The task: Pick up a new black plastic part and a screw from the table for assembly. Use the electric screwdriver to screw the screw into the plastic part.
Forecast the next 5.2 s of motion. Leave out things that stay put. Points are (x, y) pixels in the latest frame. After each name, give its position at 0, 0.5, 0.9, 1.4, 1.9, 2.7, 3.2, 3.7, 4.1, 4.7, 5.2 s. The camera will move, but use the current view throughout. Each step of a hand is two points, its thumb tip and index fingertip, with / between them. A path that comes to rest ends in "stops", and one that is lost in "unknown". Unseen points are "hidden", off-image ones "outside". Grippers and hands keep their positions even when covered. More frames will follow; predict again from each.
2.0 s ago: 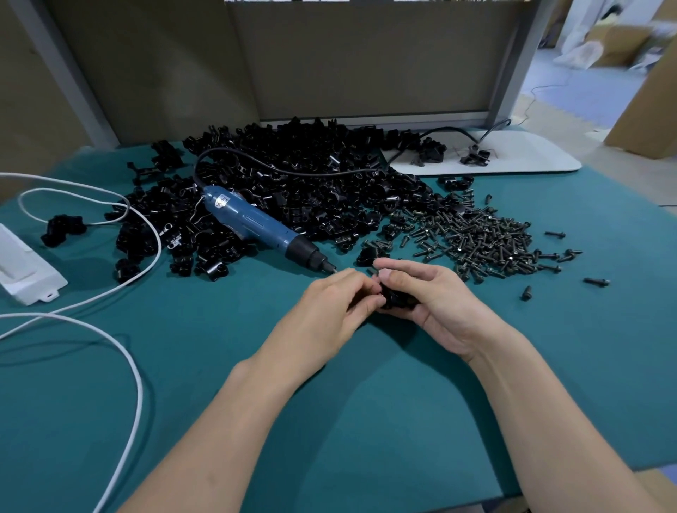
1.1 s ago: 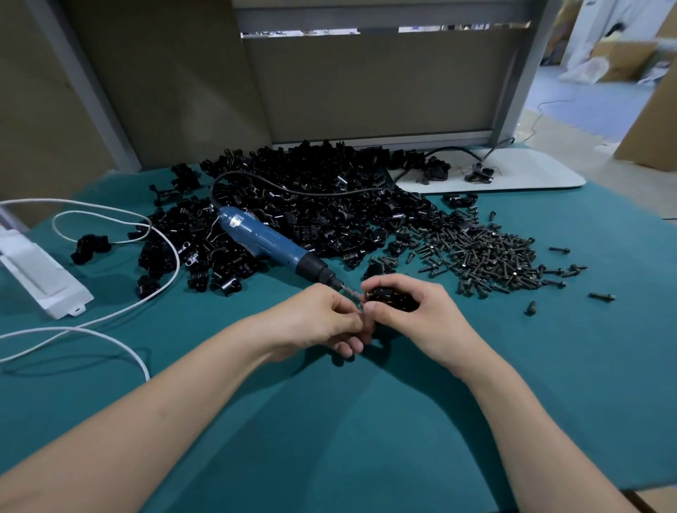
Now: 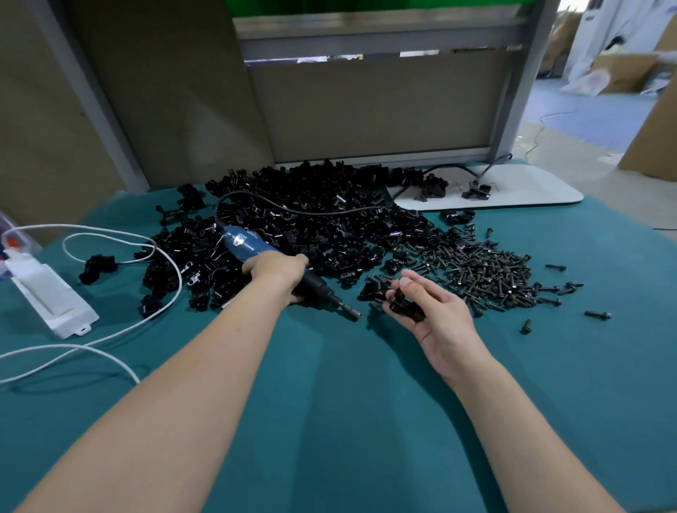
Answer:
blue electric screwdriver: (281, 269) (296, 251) (297, 256) (296, 259) (299, 258) (304, 258) (304, 258) (303, 263) (282, 257) (292, 260) (295, 263)
black plastic clamp part: (407, 305) (411, 297) (408, 298) (410, 292) (412, 297) (415, 300) (414, 299) (411, 288) (415, 289) (403, 296) (404, 296)
dark metal screw: (385, 299) (391, 301) (390, 302) (388, 300) (395, 303) (399, 304) (399, 305) hidden hidden hidden hidden
left hand: (304, 256)/(264, 264) (309, 227)/(304, 237) (311, 234)/(306, 243) (310, 236)/(306, 246) (316, 238)/(311, 247) (321, 237)/(316, 246) (321, 238)/(316, 246) (318, 243)/(312, 251) (289, 231)/(285, 243) (293, 230)/(294, 245) (300, 237)/(300, 248)
right hand: (403, 284)/(397, 275) (399, 281)/(400, 270) (393, 283)/(393, 272) (391, 280)/(394, 270) (397, 280)/(398, 269) (400, 282)/(400, 274) (400, 282)/(401, 273) (387, 282)/(393, 270) (385, 287)/(394, 267) (375, 296)/(387, 283) (376, 295)/(390, 284)

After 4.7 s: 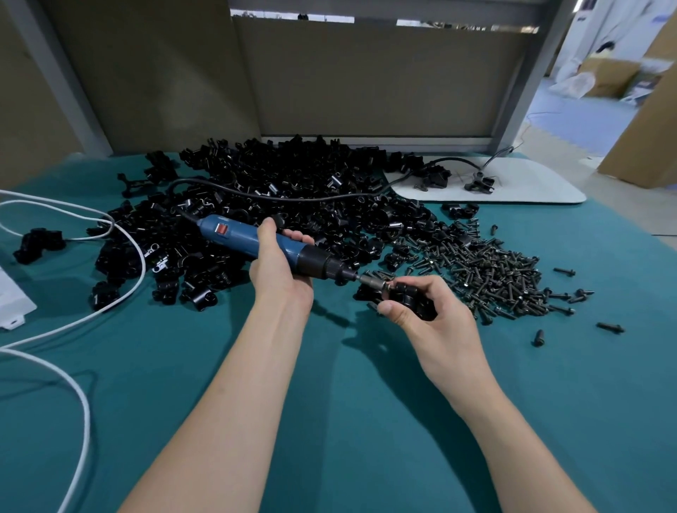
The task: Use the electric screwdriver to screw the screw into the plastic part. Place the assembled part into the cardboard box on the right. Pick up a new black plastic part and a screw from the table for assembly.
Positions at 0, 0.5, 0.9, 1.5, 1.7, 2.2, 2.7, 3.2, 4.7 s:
blue electric screwdriver: (281, 250) (284, 254) (285, 255) (287, 257) (285, 256) (276, 261) (266, 278) stops
black plastic clamp part: (413, 301) (413, 301) (413, 302) (413, 302) (411, 303) (421, 307) (426, 338) outside hidden
left hand: (283, 215)/(283, 232) (292, 224)/(291, 236) (294, 225)/(292, 238) (297, 227)/(293, 239) (298, 229)/(293, 239) (257, 240)/(270, 241) (373, 323)/(361, 286) outside (385, 255)/(375, 240)
right hand: (379, 299)/(394, 285) (379, 297)/(397, 286) (379, 298)/(397, 285) (379, 299)/(397, 285) (375, 306)/(395, 287) (382, 304)/(401, 287) (448, 314)/(426, 303) outside (416, 250)/(407, 242)

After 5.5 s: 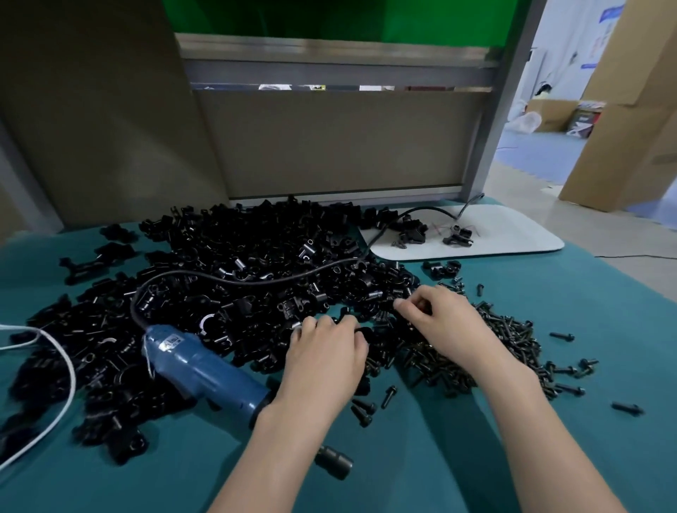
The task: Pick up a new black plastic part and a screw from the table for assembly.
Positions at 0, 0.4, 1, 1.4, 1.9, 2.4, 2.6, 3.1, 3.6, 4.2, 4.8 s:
black plastic clamp part: hidden hidden hidden hidden hidden hidden hidden hidden (455, 256) (352, 425) (335, 429)
black plastic clamp half: hidden (340, 317) (329, 317) (320, 304) (331, 252) (343, 195) (367, 205) (391, 240) (358, 236) (262, 408) (315, 430)
cluster of black plastic parts: (409, 232) (409, 232) (409, 232) (409, 232) (409, 232) (415, 222) (399, 223) (420, 251) hidden hidden hidden
left hand: (357, 326)/(354, 325) (340, 310)/(345, 324) (334, 310)/(340, 325) (327, 299)/(337, 314) (339, 244)/(352, 256) (339, 190)/(334, 200) (364, 200)/(362, 207) (390, 233)/(386, 245) (346, 230)/(358, 224) (272, 423)/(270, 363) (332, 457)/(326, 408)
right hand: (395, 299)/(408, 314) (387, 264)/(402, 249) (390, 275)/(392, 299) (398, 263)/(407, 282) (451, 220)/(449, 248) (421, 197)/(416, 209) (390, 194)/(390, 200) (421, 223)/(415, 241) (469, 238)/(450, 267) (360, 407)/(323, 396) (331, 444)/(322, 406)

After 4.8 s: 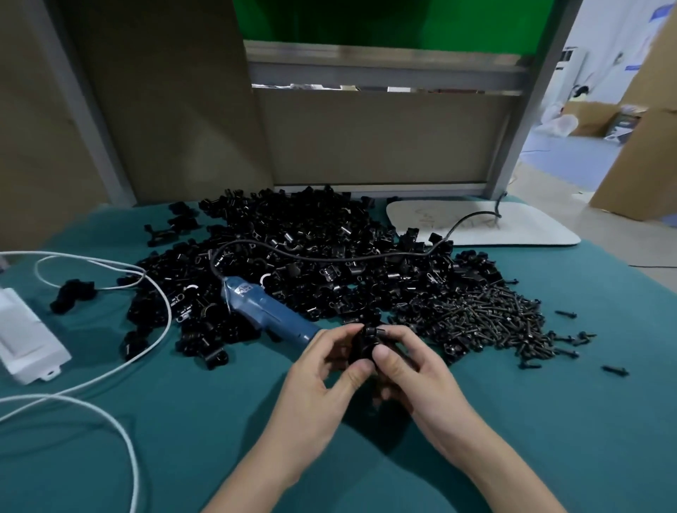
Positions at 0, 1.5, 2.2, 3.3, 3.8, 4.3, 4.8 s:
black plastic clamp part: (376, 345) (493, 322) (408, 363) (407, 367) (404, 369) (404, 370) (448, 330)
dark metal screw: hidden hidden (380, 342) hidden (376, 354) (376, 355) hidden
left hand: (373, 364)/(370, 330) (418, 336)/(435, 306) (371, 341)/(370, 330) (376, 343)/(377, 348) (373, 342)/(374, 370) (368, 339)/(376, 372) (378, 340)/(385, 333)
right hand: (375, 347)/(364, 333) (509, 306)/(481, 300) (397, 350)/(385, 332) (391, 362)/(379, 342) (385, 366)/(377, 344) (383, 370)/(376, 346) (456, 319)/(439, 307)

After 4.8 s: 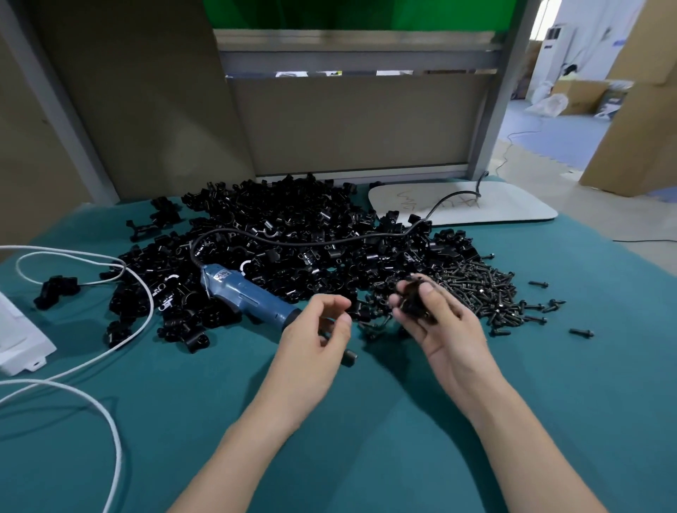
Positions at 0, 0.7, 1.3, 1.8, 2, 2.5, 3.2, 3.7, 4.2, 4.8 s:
black plastic clamp part: (416, 300) (469, 296) (451, 296) (505, 302) (504, 302) (506, 303) (409, 311) (399, 314) (396, 317) (395, 323)
dark metal screw: hidden hidden hidden hidden hidden hidden (382, 320) (385, 328) (381, 324) (383, 337)
left hand: (348, 313)/(354, 305) (408, 298)/(400, 289) (366, 294)/(378, 282) (334, 249)/(336, 241) (392, 258)/(396, 250) (439, 261)/(437, 266) (363, 314)/(366, 291) (376, 321)/(376, 300) (374, 326)/(371, 304) (382, 334)/(383, 328)
right hand: (422, 289)/(408, 280) (480, 279)/(462, 279) (460, 279)/(443, 276) (518, 285)/(495, 278) (519, 285)/(497, 278) (519, 285)/(497, 279) (413, 296)/(391, 291) (406, 298)/(385, 292) (401, 302)/(386, 293) (396, 306)/(377, 300)

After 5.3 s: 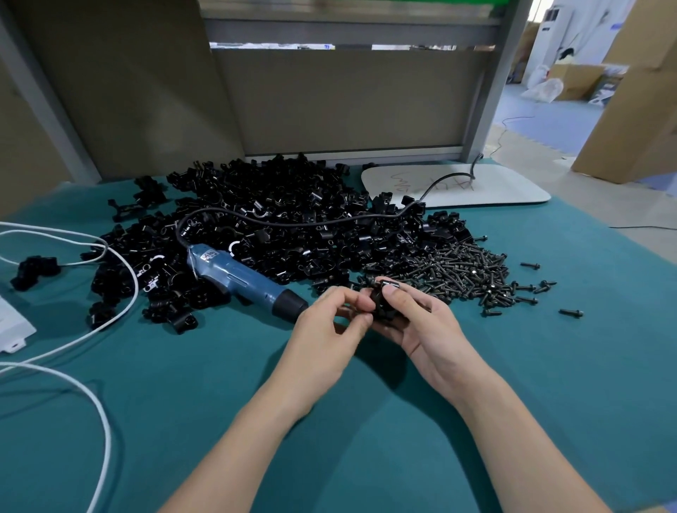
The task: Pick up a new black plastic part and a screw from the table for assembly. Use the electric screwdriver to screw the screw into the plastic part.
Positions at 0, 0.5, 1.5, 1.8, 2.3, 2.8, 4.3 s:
blue electric screwdriver: (254, 286) (254, 286) (254, 286) (254, 286) (254, 286) (259, 289) (290, 251)
black plastic clamp part: (386, 303) (386, 302) (384, 305) (383, 304) (383, 304) (392, 300) (418, 284)
dark metal screw: hidden hidden (368, 313) (369, 310) (369, 311) hidden (393, 285)
left hand: (371, 312)/(373, 306) (370, 307)/(372, 303) (370, 317)/(372, 309) (369, 310)/(367, 319) (371, 309)/(367, 321) (266, 273)/(244, 278) (296, 221)/(292, 234)
right hand: (387, 286)/(368, 282) (387, 284)/(370, 279) (383, 287)/(366, 280) (382, 288)/(365, 282) (383, 286)/(365, 282) (392, 285)/(377, 282) (402, 272)/(403, 266)

